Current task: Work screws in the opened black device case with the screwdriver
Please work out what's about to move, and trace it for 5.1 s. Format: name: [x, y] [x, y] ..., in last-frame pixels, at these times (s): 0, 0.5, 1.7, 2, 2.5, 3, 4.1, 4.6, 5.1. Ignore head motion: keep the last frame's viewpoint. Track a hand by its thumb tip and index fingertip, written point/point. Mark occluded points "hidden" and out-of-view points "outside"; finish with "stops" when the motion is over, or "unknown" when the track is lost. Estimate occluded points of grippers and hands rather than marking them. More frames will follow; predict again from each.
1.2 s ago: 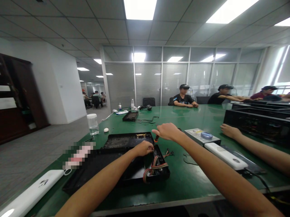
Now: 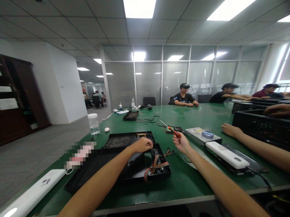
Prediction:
orange-handled screwdriver: [171, 129] [174, 134] [168, 145] [167, 147] [166, 143] [166, 142] [170, 136] [173, 139] [167, 143]
black case panel with small circuit board: [130, 140] [130, 140] [126, 147] [124, 162] [127, 166] stops
left hand: [151, 149]/[152, 149] [144, 152]/[138, 153] [132, 164]/[137, 163] [130, 180]/[134, 179] [139, 150]/[136, 146] [153, 154]/[155, 148] [157, 154]/[157, 156] [156, 154]/[158, 151] [156, 154]/[158, 152]
right hand: [177, 133]/[176, 135] [168, 138]/[170, 140] unknown

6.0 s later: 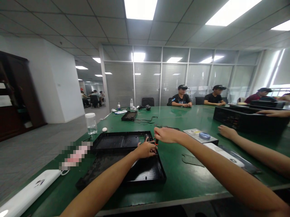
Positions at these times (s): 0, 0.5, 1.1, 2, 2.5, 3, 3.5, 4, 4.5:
orange-handled screwdriver: [157, 141] [159, 143] [186, 128] [166, 196] [171, 158] [174, 138] [165, 144] [165, 140] [165, 141]
black case panel with ribbon cables: [124, 141] [124, 141] [124, 141] [124, 140] [126, 148] [122, 164] [119, 164] stops
black case panel with small circuit board: [125, 167] [125, 167] [125, 167] [127, 171] [129, 152] [130, 140] stops
left hand: [155, 155]/[157, 151] [155, 155]/[156, 153] [156, 160]/[158, 160] [134, 150]/[136, 147] [140, 161]/[142, 155] [136, 187]/[140, 182] [140, 173]/[135, 167] [136, 149]/[139, 142] [141, 147]/[140, 148]
right hand: [153, 135]/[159, 135] [155, 137]/[161, 136] [189, 129]/[186, 131] [173, 192]/[169, 191] [154, 149]/[150, 145] [174, 142]/[173, 142] [167, 147]/[168, 147] [164, 142]/[165, 145] [164, 143]/[164, 146]

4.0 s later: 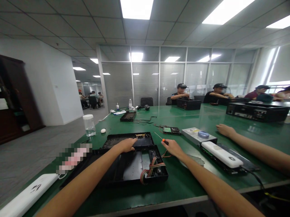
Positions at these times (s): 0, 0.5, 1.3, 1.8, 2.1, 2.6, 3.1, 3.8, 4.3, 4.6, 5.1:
orange-handled screwdriver: [164, 140] [164, 141] [165, 142] [164, 142] [164, 141] [167, 140] [167, 139] [165, 141] [161, 142] [156, 142] [153, 137]
left hand: [134, 150]/[138, 143] [140, 148]/[139, 150] [136, 151]/[139, 151] [140, 148]/[140, 149] [147, 149]/[151, 149] [152, 151]/[154, 152] [152, 151]/[154, 152] [151, 152]/[152, 152] stops
right hand: [163, 143]/[164, 146] [162, 144]/[163, 146] [163, 144]/[164, 147] [163, 145]/[164, 147] [164, 144]/[164, 146] [166, 142]/[167, 144] [166, 142]/[167, 143] [171, 134]/[170, 137] [164, 138]/[165, 138] [157, 136]/[158, 136] [152, 130]/[156, 130]

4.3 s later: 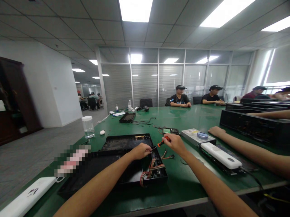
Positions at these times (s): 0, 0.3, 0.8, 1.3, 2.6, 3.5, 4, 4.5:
orange-handled screwdriver: [161, 143] [156, 144] [153, 138] [151, 129] [157, 136] [170, 134] [162, 188] [169, 189]
black case panel with ribbon cables: [117, 169] [117, 169] [117, 169] [117, 169] [117, 169] [117, 169] [117, 168] [125, 171]
left hand: [150, 153]/[152, 153] [150, 153]/[152, 154] [149, 152]/[151, 152] [150, 146]/[151, 147] [147, 147]/[149, 147] [135, 152]/[136, 153] [136, 145]/[131, 149] [129, 149]/[130, 148]
right hand: [164, 139]/[164, 139] [156, 138]/[158, 138] [152, 131]/[155, 132] [149, 125]/[152, 126] [159, 126]/[161, 132] [167, 137]/[168, 137] [162, 181]/[161, 179] [176, 190]/[170, 189]

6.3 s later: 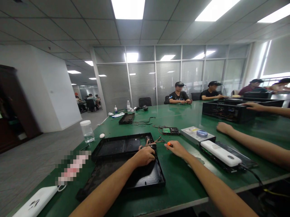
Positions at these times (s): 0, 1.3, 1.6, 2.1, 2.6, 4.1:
orange-handled screwdriver: [169, 144] [168, 144] [168, 144] [165, 137] [166, 147] [154, 146]
left hand: [154, 160]/[155, 161] [155, 157]/[157, 159] [154, 156]/[155, 158] [153, 157]/[155, 155] stops
right hand: [165, 145]/[168, 150] [165, 145]/[169, 150] [165, 145]/[169, 150] [169, 142]/[168, 139] [170, 138]/[171, 142] [148, 139]/[156, 139]

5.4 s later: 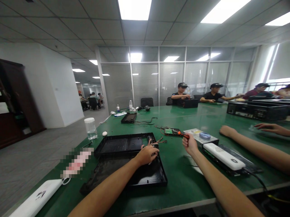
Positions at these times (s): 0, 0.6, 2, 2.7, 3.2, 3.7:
orange-handled screwdriver: [180, 134] [187, 134] hidden [170, 142] [170, 149] [171, 146]
black case panel with ribbon cables: [126, 145] [126, 145] [130, 151] [126, 168] [125, 167] [128, 167]
left hand: [157, 156]/[160, 154] [158, 157]/[159, 154] [139, 167]/[139, 164] [137, 191]/[138, 189] [137, 191]/[136, 190] [138, 190]/[137, 184]
right hand: [186, 133]/[186, 138] [182, 133]/[182, 138] [162, 154]/[157, 148] [167, 145]/[163, 143] [171, 156]/[168, 156] [169, 150]/[169, 153]

